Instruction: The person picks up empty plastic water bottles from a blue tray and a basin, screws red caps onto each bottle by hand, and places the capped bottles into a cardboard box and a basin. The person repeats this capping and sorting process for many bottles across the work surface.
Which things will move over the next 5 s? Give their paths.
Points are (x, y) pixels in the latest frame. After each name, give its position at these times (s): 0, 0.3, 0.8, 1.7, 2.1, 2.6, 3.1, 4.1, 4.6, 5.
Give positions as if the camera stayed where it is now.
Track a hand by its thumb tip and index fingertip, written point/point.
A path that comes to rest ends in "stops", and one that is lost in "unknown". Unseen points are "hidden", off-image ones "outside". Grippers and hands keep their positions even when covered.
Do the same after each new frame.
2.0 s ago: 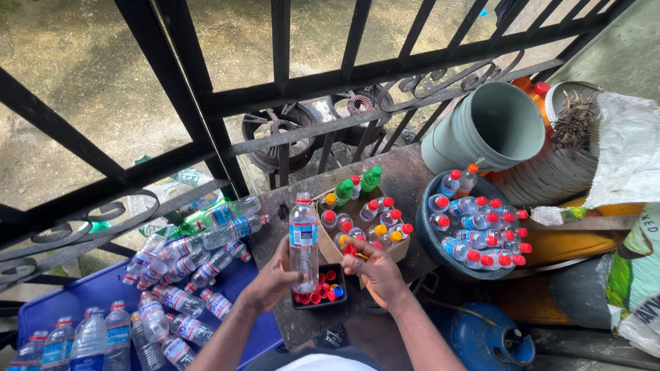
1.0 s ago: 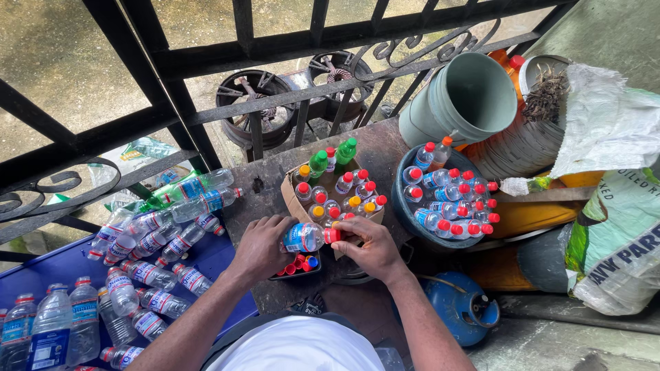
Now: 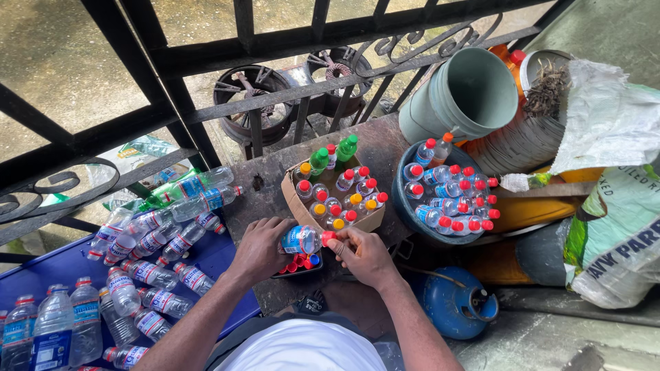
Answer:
clear bottle with light blue label: (297, 240) (301, 243) (333, 260) (413, 270) (432, 253) (499, 197) (503, 152) (472, 175) stops
red bottle cap: (329, 239) (332, 245) (359, 268) (437, 263) (469, 260) (540, 228) (523, 155) (499, 162) (489, 165) (486, 170)
left hand: (291, 258)/(295, 224) (293, 260)/(301, 226) (325, 276)/(334, 243) (414, 288)/(417, 253) (433, 268)/(437, 234) (453, 210)/(460, 185) (476, 170)/(474, 159) (475, 156)/(467, 146) (474, 160)/(470, 151) (466, 162)/(462, 154)
right hand: (328, 242)/(333, 243) (330, 250)/(336, 235) (365, 253)/(367, 275) (451, 259)/(454, 279) (464, 249)/(467, 265) (539, 215)/(529, 226) (518, 150)/(523, 155) (490, 181)/(489, 171) (489, 165)/(488, 160) (488, 169)/(486, 163)

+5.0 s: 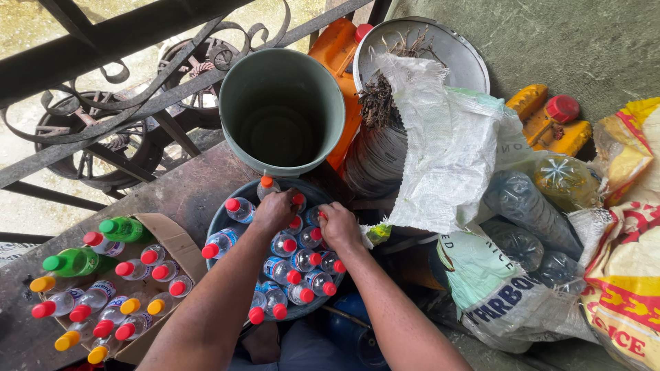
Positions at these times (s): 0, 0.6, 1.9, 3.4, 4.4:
clear bottle with light blue label: (315, 216) (320, 218) (295, 244) stops
red bottle cap: (322, 214) (333, 217) (309, 242) stops
black plastic tub of caps: outside outside outside (120, 362) (120, 362)
left hand: (298, 206)/(296, 193) (278, 213)/(279, 196) outside outside outside
right hand: (320, 216)/(320, 206) (326, 220)/(339, 199) outside outside/(16, 365) outside

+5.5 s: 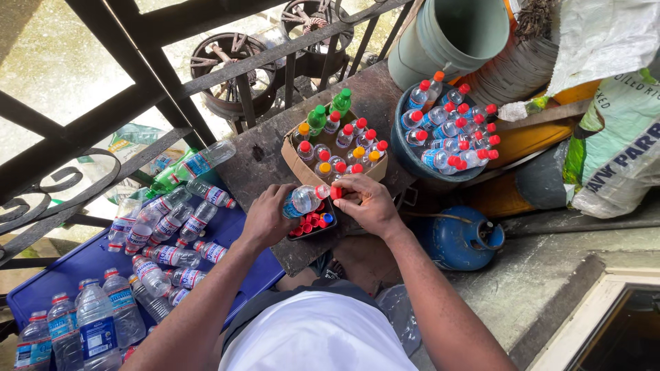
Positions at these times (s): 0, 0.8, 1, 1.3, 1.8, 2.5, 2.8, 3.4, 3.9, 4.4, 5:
clear bottle with light blue label: (300, 202) (307, 205) (309, 207) (311, 207) (307, 213) (307, 218) (306, 216) (321, 214) (382, 204) (407, 192) (444, 169)
red bottle cap: (336, 192) (335, 202) (337, 205) (338, 205) (334, 211) (334, 215) (334, 211) (349, 206) (417, 197) (446, 181) (478, 164)
left hand: (298, 221)/(295, 186) (298, 226)/(301, 188) (298, 226)/(305, 189) (300, 228)/(304, 191) (301, 233)/(300, 198) (302, 235)/(301, 200) (300, 237)/(302, 200) (316, 234)/(316, 199) (384, 221)/(386, 193) (407, 205)/(412, 178) (448, 181)/(457, 149)
right hand: (338, 203)/(336, 186) (336, 209)/(336, 196) (338, 204)/(342, 205) (344, 212)/(341, 195) (336, 216)/(341, 211) (332, 218)/(340, 217) (332, 218)/(336, 207) (346, 203)/(356, 206) (412, 196)/(425, 203) (439, 178)/(443, 197) (470, 152)/(477, 173)

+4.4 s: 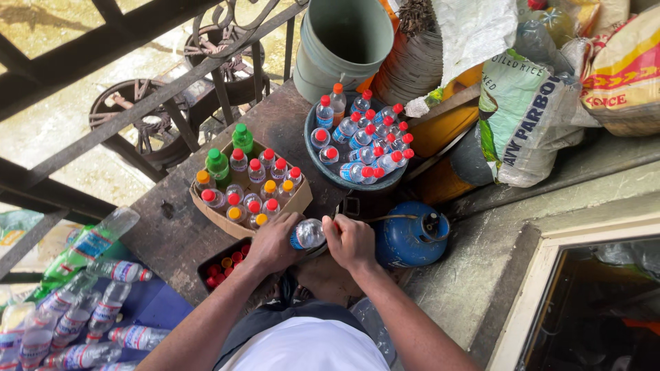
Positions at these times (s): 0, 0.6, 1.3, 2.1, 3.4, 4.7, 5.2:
clear bottle with light blue label: (306, 234) (341, 196) (364, 152) (362, 147) (366, 142) hidden hidden
red bottle cap: (331, 220) (363, 191) (374, 152) (372, 144) (372, 137) hidden hidden
black plastic tub of caps: (226, 268) (226, 268) (226, 268) (226, 268) (226, 268) (226, 268) (218, 279)
cardboard box of capped bottles: (251, 190) (251, 190) (251, 190) (251, 190) (251, 190) (248, 199) (230, 202)
left hand: (305, 251)/(304, 221) (343, 214)/(342, 179) (356, 127)/(343, 105) (354, 135)/(342, 121) (337, 150)/(329, 128) (257, 224)/(255, 230) (197, 305)/(196, 304)
right hand: (325, 218)/(338, 235) (351, 183)/(366, 200) (375, 153)/(375, 144) (371, 150)/(367, 140) (366, 142)/(367, 130) (271, 206)/(268, 204) (238, 272)/(233, 263)

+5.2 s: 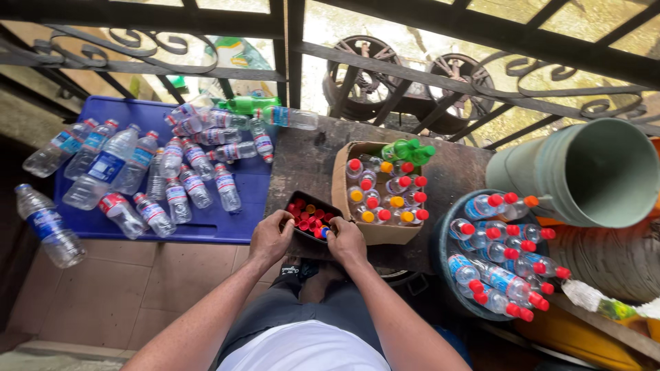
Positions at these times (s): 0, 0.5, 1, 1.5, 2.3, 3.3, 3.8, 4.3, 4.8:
clear bottle with dark blue label: (103, 167) (103, 167) (103, 167) (103, 167) (128, 159) (193, 177) (225, 194) (251, 197) (266, 194)
blue bottle cap: (325, 233) (298, 224) (266, 213) (168, 188) (152, 152) (225, 148) (262, 184) (290, 194) (301, 207)
left hand: (293, 220)/(291, 218) (274, 234)/(273, 231) (231, 232)/(231, 229) (125, 216)/(117, 216) (129, 175)/(104, 152) (186, 202)/(176, 166) (205, 210)/(213, 178) (229, 210)/(248, 179) (244, 201)/(271, 176)
right hand: (328, 232)/(332, 222) (319, 235)/(320, 225) (260, 221)/(259, 210) (163, 195)/(167, 183) (143, 155)/(152, 146) (225, 157)/(230, 144) (263, 193)/(264, 176) (289, 206)/(292, 191) (293, 212)/(305, 205)

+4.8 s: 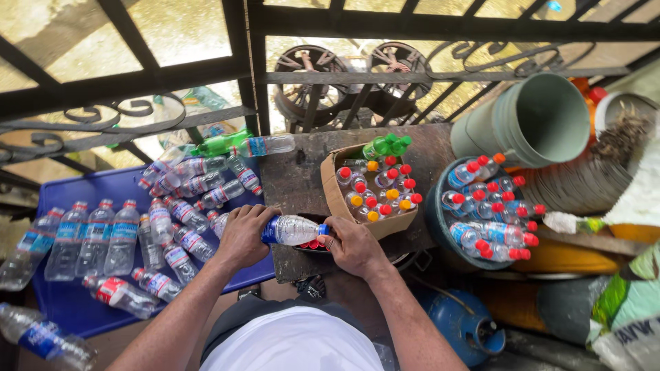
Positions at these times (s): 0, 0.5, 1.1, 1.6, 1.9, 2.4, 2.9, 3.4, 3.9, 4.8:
clear bottle with dark blue label: (278, 230) (290, 231) (324, 249) (375, 256) (398, 240) (476, 214) (592, 210) (578, 198) (562, 198) (563, 191)
blue bottle cap: (323, 230) hidden hidden hidden (426, 192) (478, 162) (585, 169) hidden hidden hidden
left hand: (261, 243)/(279, 211) (272, 242)/(297, 212) (324, 269)/(327, 230) (371, 279)/(370, 245) (420, 243)/(408, 236) (468, 216)/(465, 227) (445, 224)/(432, 229) (434, 222)/(424, 229) (543, 196)/(537, 178) (534, 211)/(533, 195)
right hand: (318, 237)/(325, 227) (342, 231)/(339, 250) (374, 231)/(373, 250) (419, 229)/(411, 249) (432, 241)/(425, 243) (474, 250)/(497, 244) (591, 227)/(623, 233) (588, 197)/(613, 191) (562, 198)/(585, 181) (565, 199)/(598, 179)

